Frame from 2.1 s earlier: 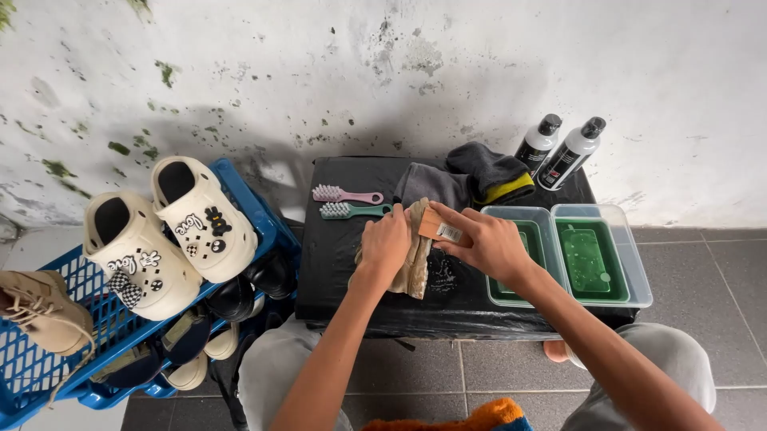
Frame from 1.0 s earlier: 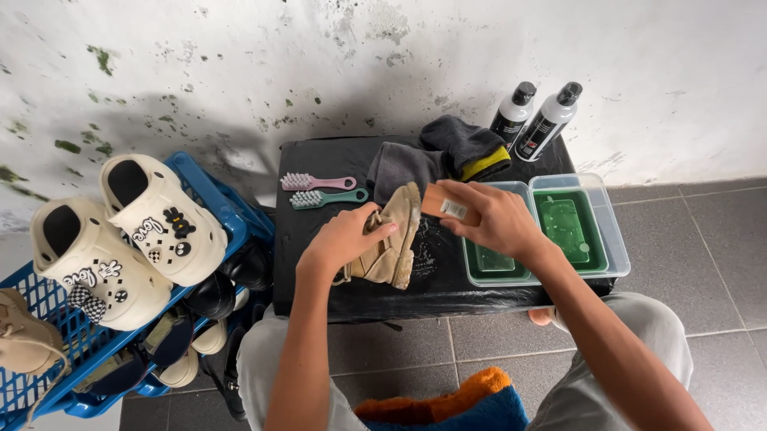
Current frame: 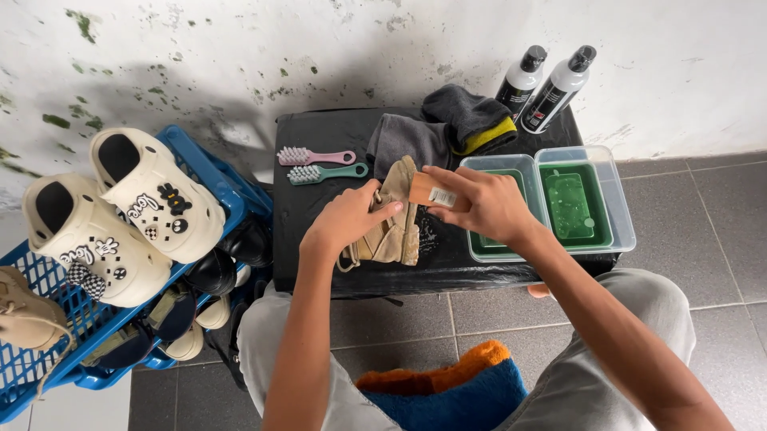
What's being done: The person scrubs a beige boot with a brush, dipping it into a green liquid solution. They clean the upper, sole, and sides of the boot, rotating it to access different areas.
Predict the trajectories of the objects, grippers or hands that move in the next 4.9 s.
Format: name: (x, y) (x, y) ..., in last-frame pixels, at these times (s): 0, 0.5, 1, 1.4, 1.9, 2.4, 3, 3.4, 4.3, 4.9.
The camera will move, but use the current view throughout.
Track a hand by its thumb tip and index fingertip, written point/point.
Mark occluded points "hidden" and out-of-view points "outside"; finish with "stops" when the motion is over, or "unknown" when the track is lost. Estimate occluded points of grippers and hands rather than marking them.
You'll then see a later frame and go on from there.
beige lace-up boot: (393, 217) (390, 216) (393, 216) (395, 216) (389, 216) (389, 218) (390, 219) (390, 218) (397, 190) (395, 192)
wooden scrub brush: (439, 194) (434, 223) (438, 198) (437, 202) (434, 223) (437, 210) (430, 213) (433, 193) (453, 178) (450, 207)
left hand: (398, 205)/(379, 193) (399, 207)/(382, 192) (399, 204)/(379, 192) (399, 206)/(379, 192) (392, 204)/(377, 193) (392, 204)/(376, 194) (390, 205)/(378, 192) (396, 207)/(379, 194) (394, 206)/(393, 161) (386, 217)/(386, 168)
right hand: (434, 211)/(427, 170) (432, 241)/(415, 202) (435, 215)/(428, 175) (434, 219)/(425, 180) (434, 239)/(413, 203) (440, 228)/(423, 191) (428, 232)/(417, 194) (429, 217)/(421, 174) (447, 195)/(445, 151) (442, 218)/(433, 182)

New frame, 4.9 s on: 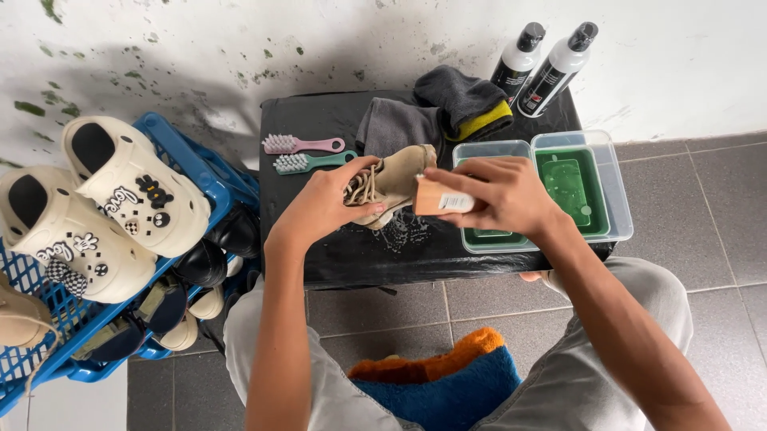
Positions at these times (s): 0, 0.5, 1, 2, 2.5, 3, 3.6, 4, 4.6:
wooden scrub brush: (447, 199) (438, 197) (439, 186) (449, 201) (456, 175) (453, 197) (456, 192) (467, 167) (478, 161)
right hand: (439, 211)/(429, 173) (434, 207)/(428, 170) (431, 201)/(430, 161) (441, 216)/(429, 175) (448, 191)/(442, 144) (446, 210)/(433, 172) (445, 205)/(436, 165) (459, 189)/(454, 139) (471, 181)/(465, 136)

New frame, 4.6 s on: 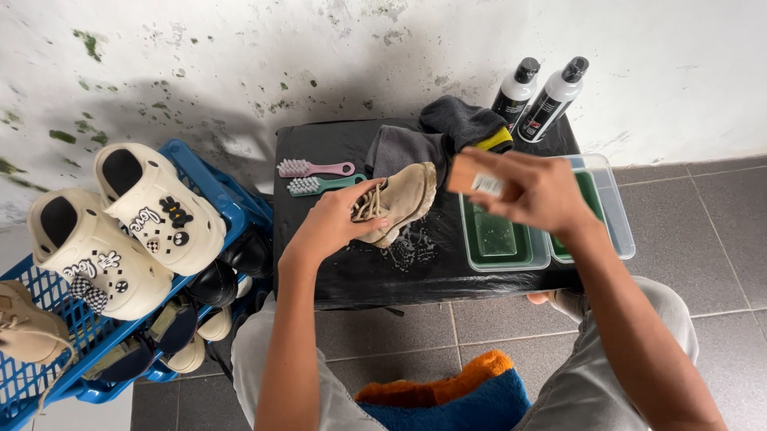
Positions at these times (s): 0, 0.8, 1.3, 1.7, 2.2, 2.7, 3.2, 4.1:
wooden scrub brush: (479, 180) (565, 178) (564, 184) (564, 180) (567, 176) (444, 215) (435, 214) (445, 210)
left hand: (384, 225)/(383, 179) (385, 221)/(373, 180) stops
right hand: (473, 198)/(467, 157) (554, 185)/(568, 164) (551, 192)/(565, 171) (556, 187)/(571, 170) (561, 175)/(569, 167) (441, 229)/(433, 197) (431, 223)/(422, 191) (438, 222)/(431, 187)

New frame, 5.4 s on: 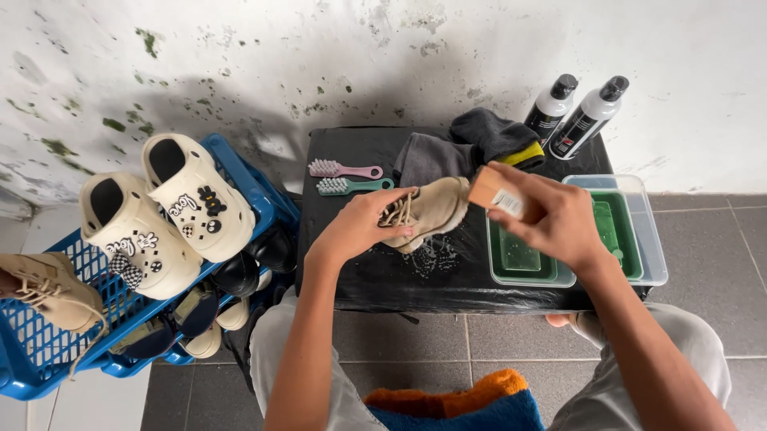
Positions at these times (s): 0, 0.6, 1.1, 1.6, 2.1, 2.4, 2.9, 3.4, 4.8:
beige lace-up boot: (425, 211) (422, 214) (424, 216) (421, 217) (403, 223) (405, 222) (404, 221) (404, 221) (412, 219)
wooden scrub brush: (500, 195) (487, 218) (491, 226) (495, 193) (491, 192) (492, 193) (490, 193) (492, 199) (460, 270)
left hand: (414, 233)/(414, 187) (414, 236)/(416, 190) (413, 238)/(415, 188) (388, 223)/(416, 196) (383, 249)/(392, 220) (389, 199)/(387, 178) (399, 190)/(356, 174) (380, 172)/(390, 150) (400, 174)/(407, 158)
right hand: (491, 216)/(492, 169) (477, 237)/(471, 196) (482, 249)/(472, 205) (493, 206)/(486, 175) (486, 205)/(484, 172) (488, 208)/(485, 176) (486, 209)/(483, 175) (480, 217)/(479, 173) (452, 288)/(438, 242)

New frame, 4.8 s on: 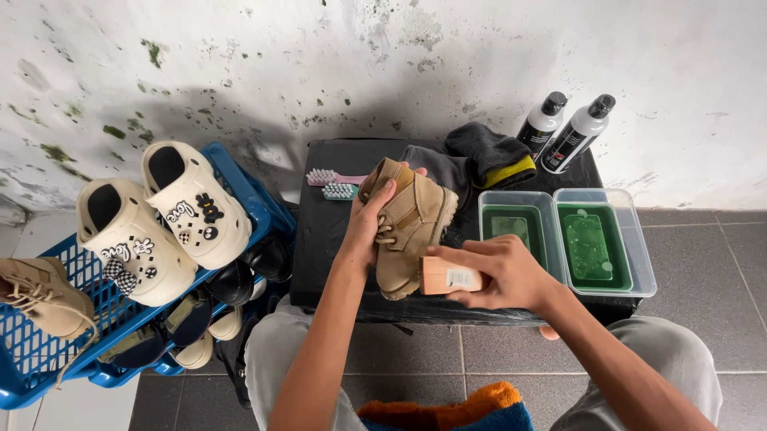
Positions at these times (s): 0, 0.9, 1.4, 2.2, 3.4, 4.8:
beige lace-up boot: (407, 225) (394, 206) (389, 202) (395, 204) (431, 241) (448, 247)
wooden scrub brush: (453, 275) (459, 233) (444, 258) (470, 229) (505, 214) (473, 216)
left hand: (396, 181)/(404, 166) (360, 152)/(354, 162) (341, 166)/(338, 173) (351, 155)/(349, 167) (415, 182)/(446, 189) (428, 189)/(441, 196)
right hand: (446, 292)/(432, 248) (449, 255)/(447, 210) (435, 272)/(431, 233) (458, 250)/(461, 202) (489, 235)/(505, 182) (461, 237)/(467, 185)

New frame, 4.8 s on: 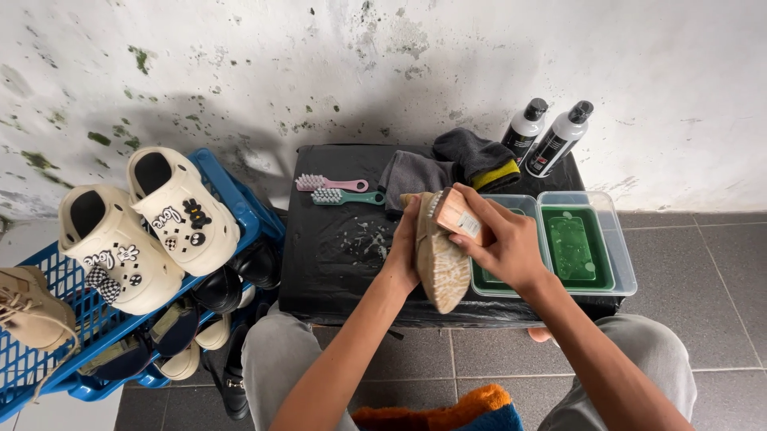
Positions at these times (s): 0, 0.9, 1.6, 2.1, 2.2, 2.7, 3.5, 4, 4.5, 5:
beige lace-up boot: (439, 249) (428, 246) (426, 247) (400, 224) (401, 223) (399, 220) (405, 210) (406, 217) stops
wooden scrub brush: (461, 218) (463, 235) (463, 234) (468, 223) (457, 241) (462, 222) (462, 212) (463, 208) (469, 202) (466, 213)
left hand: (418, 192)/(431, 199) (419, 182)/(442, 195) (422, 194)/(421, 196) (403, 178)/(385, 184) (400, 176)/(380, 186) (411, 182)/(382, 183) (411, 189)/(384, 184) (423, 204)/(382, 197) (384, 184)/(374, 201) (382, 186)/(360, 186)
right hand: (450, 238)/(456, 187) (454, 253)/(455, 205) (455, 252)/(461, 209) (460, 238)/(462, 197) (450, 255)/(448, 214) (457, 235)/(457, 195) (454, 227)/(457, 189) (453, 225)/(456, 181) (458, 222)/(467, 178) (455, 231)/(462, 185)

